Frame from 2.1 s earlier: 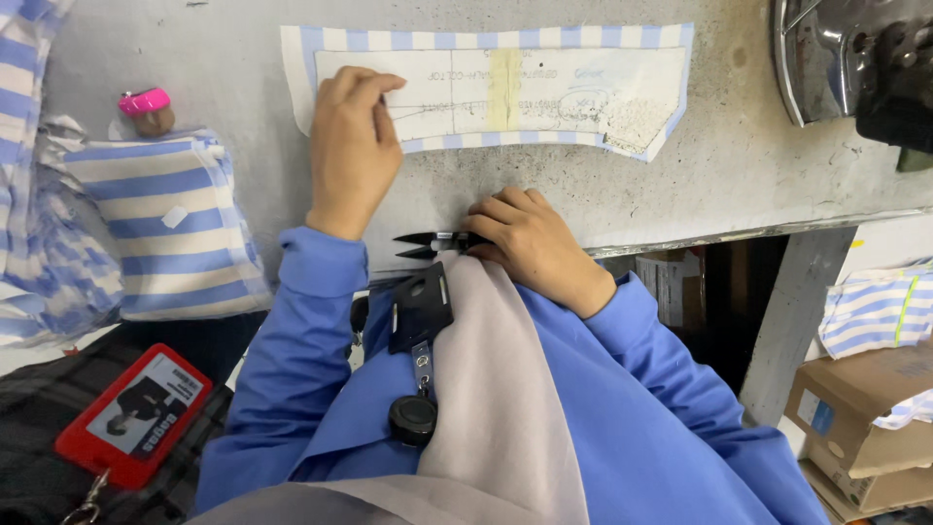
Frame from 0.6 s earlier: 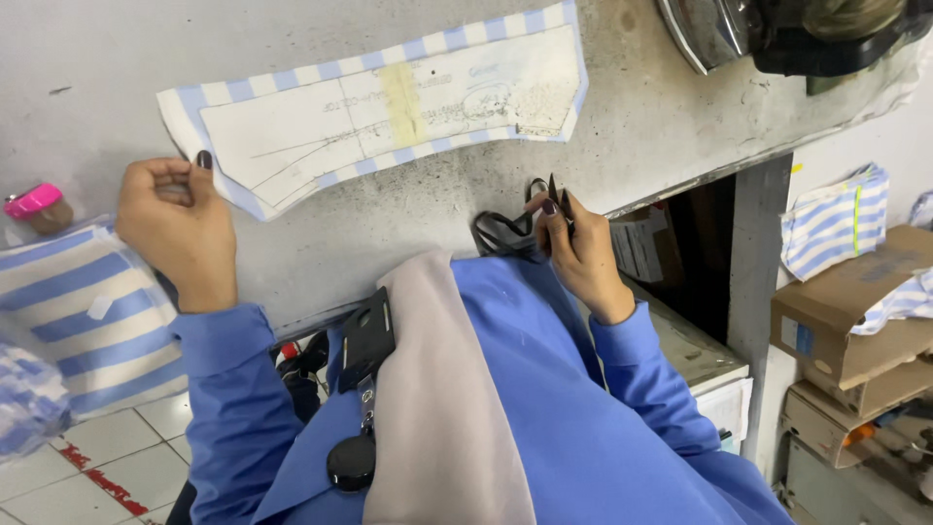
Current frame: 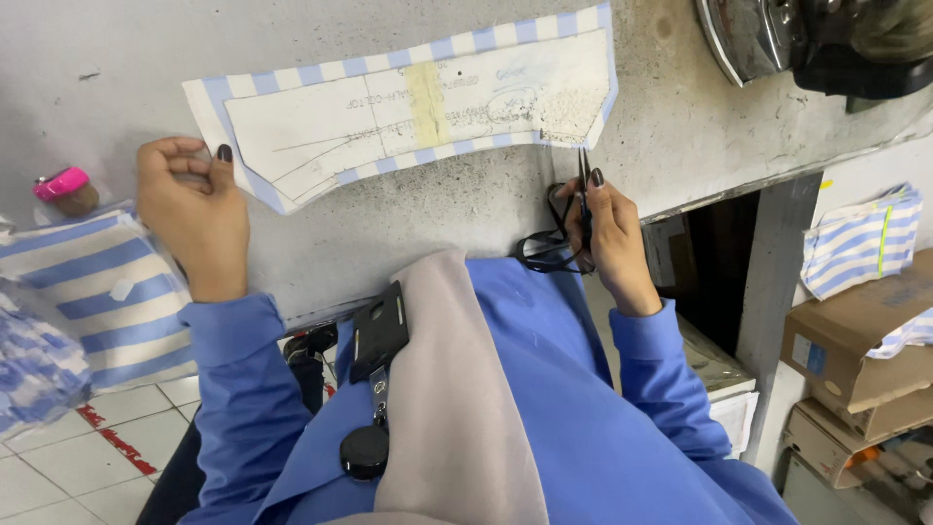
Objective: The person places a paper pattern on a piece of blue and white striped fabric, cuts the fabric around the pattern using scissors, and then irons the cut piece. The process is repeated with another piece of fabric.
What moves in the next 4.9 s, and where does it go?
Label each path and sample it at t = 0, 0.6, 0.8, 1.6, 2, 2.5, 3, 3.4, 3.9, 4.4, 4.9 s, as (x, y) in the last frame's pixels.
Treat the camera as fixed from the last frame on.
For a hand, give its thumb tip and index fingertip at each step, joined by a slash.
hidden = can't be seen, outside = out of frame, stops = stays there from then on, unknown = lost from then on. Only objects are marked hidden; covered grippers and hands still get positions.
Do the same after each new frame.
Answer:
black thread snips: (585, 197) (543, 201) (537, 200) (620, 212) (671, 219) (543, 212) (537, 183) (539, 174) (538, 168) (535, 167) (524, 204)
left hand: (219, 163)/(198, 149) (236, 184)/(223, 161) (231, 191)/(215, 170) (229, 182)/(219, 181) (216, 173)/(208, 172) (263, 153)/(246, 124) (506, 169)/(525, 131) (510, 169)/(529, 136) (505, 167)/(527, 136) (504, 165)/(525, 133) (372, 190)/(391, 175)
right hand: (594, 177)/(560, 199) (553, 167)/(528, 208) (546, 179)/(523, 209) (804, 279)/(804, 247) (713, 200)/(650, 196) (550, 188)/(520, 227) (540, 171)/(519, 211) (543, 160)/(523, 203) (541, 156)/(525, 203) (538, 157)/(523, 202) (527, 186)/(504, 217)

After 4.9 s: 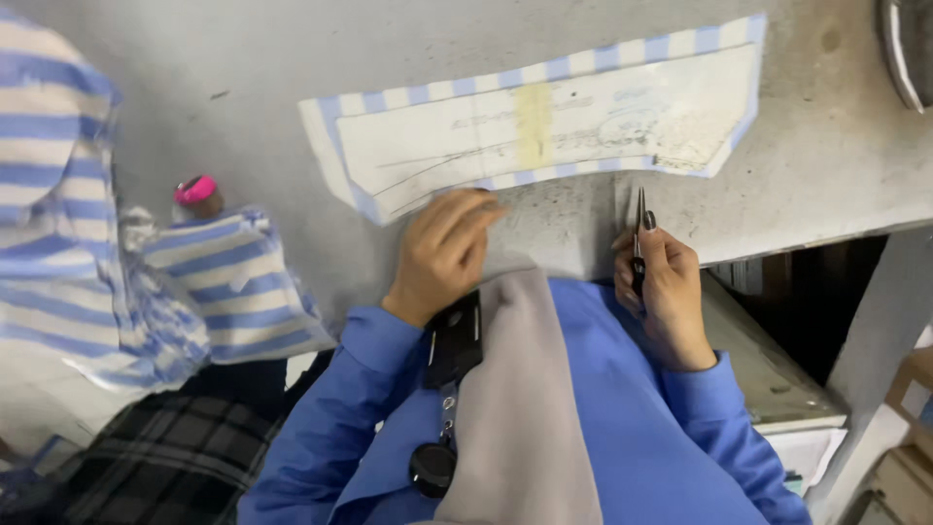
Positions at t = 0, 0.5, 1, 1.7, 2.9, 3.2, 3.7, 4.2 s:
black thread snips: (639, 242) (479, 247) (469, 223) (460, 219) (515, 249) stops
blue and white striped fabric piece: (529, 74) (529, 74) (529, 74) (529, 74) (529, 74) (531, 78) (495, 107) (495, 107)
steel steam iron: (911, 51) (911, 51) (911, 51) (911, 51) (911, 51) (911, 51) outside (726, 207)
left hand: (483, 219)/(504, 207) (417, 245)/(424, 221) (421, 229)/(430, 199) (420, 228)/(432, 196) (590, 205)/(579, 170) (601, 168)/(592, 164) (591, 155)/(581, 150) (584, 159)/(573, 152)
right hand: (644, 222)/(612, 249) (473, 240)/(465, 281) (468, 219)/(456, 260) (461, 214)/(450, 255) (648, 163)/(644, 163) (655, 151)/(650, 146) outside (683, 276)/(710, 232)

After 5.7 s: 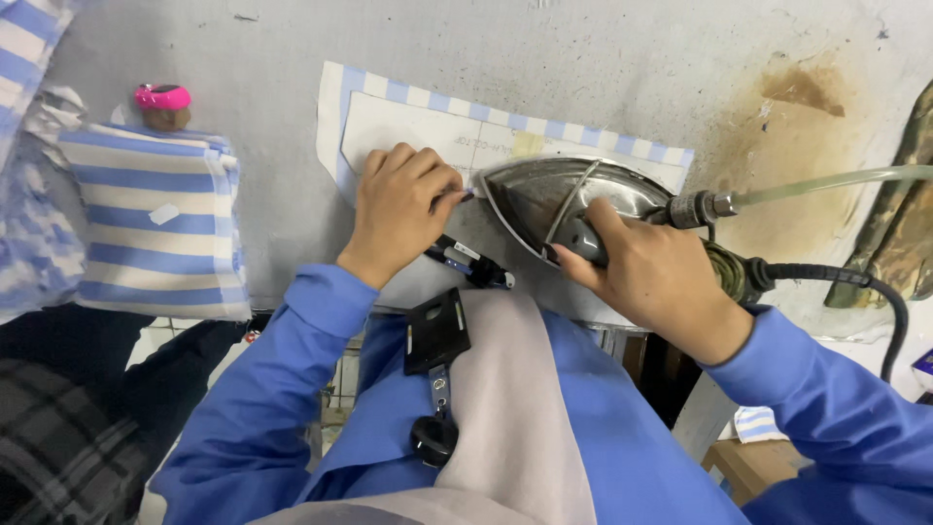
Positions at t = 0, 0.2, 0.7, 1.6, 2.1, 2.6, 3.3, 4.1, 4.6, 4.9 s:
white paper pattern with yellow tape: (503, 157) (503, 157) (503, 157) (503, 157) (503, 157) (503, 157) (522, 150) (755, 251) (486, 270) (486, 270)
steel steam iron: (598, 222) (647, 219) (577, 229) (527, 202) (553, 169) (752, 197) (824, 177) stops
left hand: (459, 196)/(454, 189) (460, 190)/(453, 186) (433, 178)/(441, 177) (371, 162)/(369, 135) (376, 158)/(355, 125) (445, 186)/(373, 71) (451, 186)/(367, 63) (357, 202)/(358, 173) outside outside
right hand: (563, 256)/(605, 233) (616, 244)/(656, 225) (524, 271)/(544, 231) (470, 240)/(504, 202) (507, 205)/(543, 176) (787, 178)/(823, 191) (588, 184)/(629, 177) (680, 109)/(665, 55) (476, 222)/(460, 175) (323, 208)/(290, 186)

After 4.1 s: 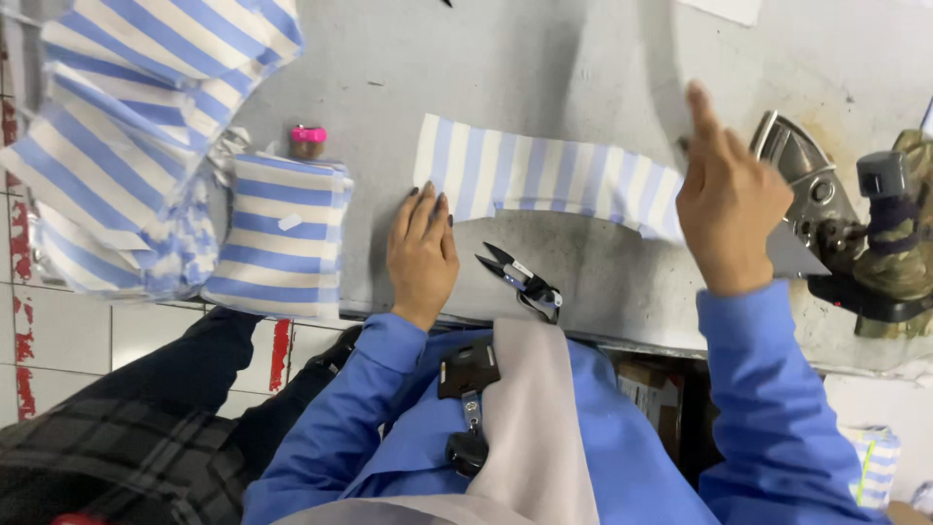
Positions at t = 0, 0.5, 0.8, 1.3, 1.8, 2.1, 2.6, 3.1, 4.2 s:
white paper pattern with yellow tape: (773, 241) (537, 291) stops
blue and white striped fabric piece: (554, 176) (554, 176) (554, 176) (554, 176) (554, 176) (554, 176) (540, 189) (525, 218) (117, 189)
blue and white striped fabric piece: (153, 95) (153, 95) (132, 76) (444, 263) (531, 261) (579, 191) (535, 174) (523, 207) (106, 184)
left hand: (442, 219)/(446, 197) (157, 145)/(108, 126) (45, 48)/(47, 37) (387, 264)/(426, 210) (425, 207)/(419, 198) (456, 140)/(453, 134) (447, 156)/(438, 130) (500, 261)/(475, 211) (130, 214)/(75, 214)
right hand: (700, 135)/(686, 100) (539, 234)/(528, 196) (430, 210)/(409, 191) (551, 294)/(535, 293) (646, 285)/(657, 267) (708, 221)/(721, 210) (577, 208)/(564, 194) (535, 258)/(551, 258) (307, 146)/(302, 124)

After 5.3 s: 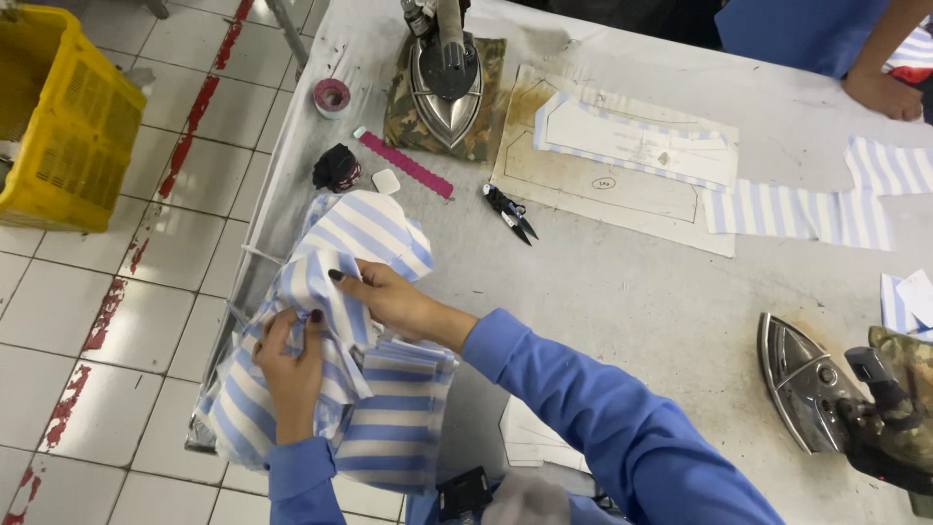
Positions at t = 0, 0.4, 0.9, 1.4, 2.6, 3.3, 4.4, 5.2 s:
white paper pattern with yellow tape: (547, 437) (547, 437) (547, 437) (547, 437) (547, 437) (547, 437) (547, 437) (580, 474)
blue and white striped fabric piece: (299, 314) (310, 305) (207, 364) hidden (662, 384) (633, 367) (611, 356) (615, 330)
blue and white striped fabric piece: (328, 292) (347, 266) (430, 189) (349, 288) (347, 317) stops
left hand: (315, 315)/(304, 314) (288, 291)/(289, 295) (57, 394)/(93, 373) unknown
right hand: (344, 280)/(335, 284) (363, 218)/(354, 219) (526, 126)/(517, 120) (371, 268)/(374, 284) (785, 377)/(763, 371) (760, 411)/(753, 403) (691, 389)/(708, 361) (721, 471)/(736, 461)

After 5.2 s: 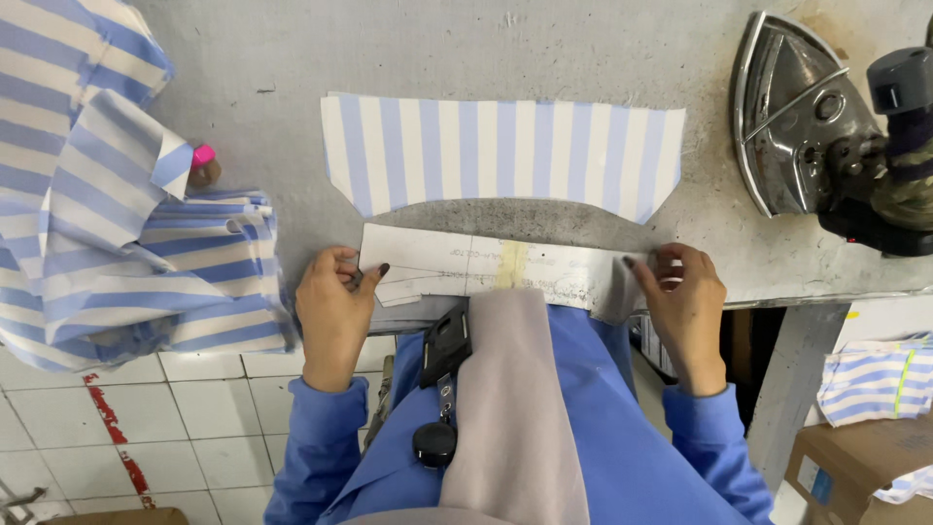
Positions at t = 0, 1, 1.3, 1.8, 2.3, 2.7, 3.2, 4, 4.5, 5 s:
white paper pattern with yellow tape: (507, 271) (510, 151) (510, 151) (506, 148) (500, 149) (494, 150) (498, 147) (492, 148) (506, 147) (502, 148)
left hand: (377, 269)/(350, 256) (353, 162)/(342, 182) (353, 159)/(343, 184) (350, 161)/(340, 181) (355, 158)/(338, 180) (347, 155)/(335, 182) (353, 148)/(338, 178) (338, 159)/(326, 180) (341, 162)/(332, 177) (330, 166)/(327, 178)
right hand: (638, 265)/(661, 248) (648, 154)/(664, 160) (647, 151)/(660, 163) (643, 150)/(659, 159) (663, 160)/(680, 153) (659, 160)/(675, 147) (659, 161)/(674, 151) (635, 164)/(646, 137) (643, 167)/(647, 140) (633, 167)/(651, 140)

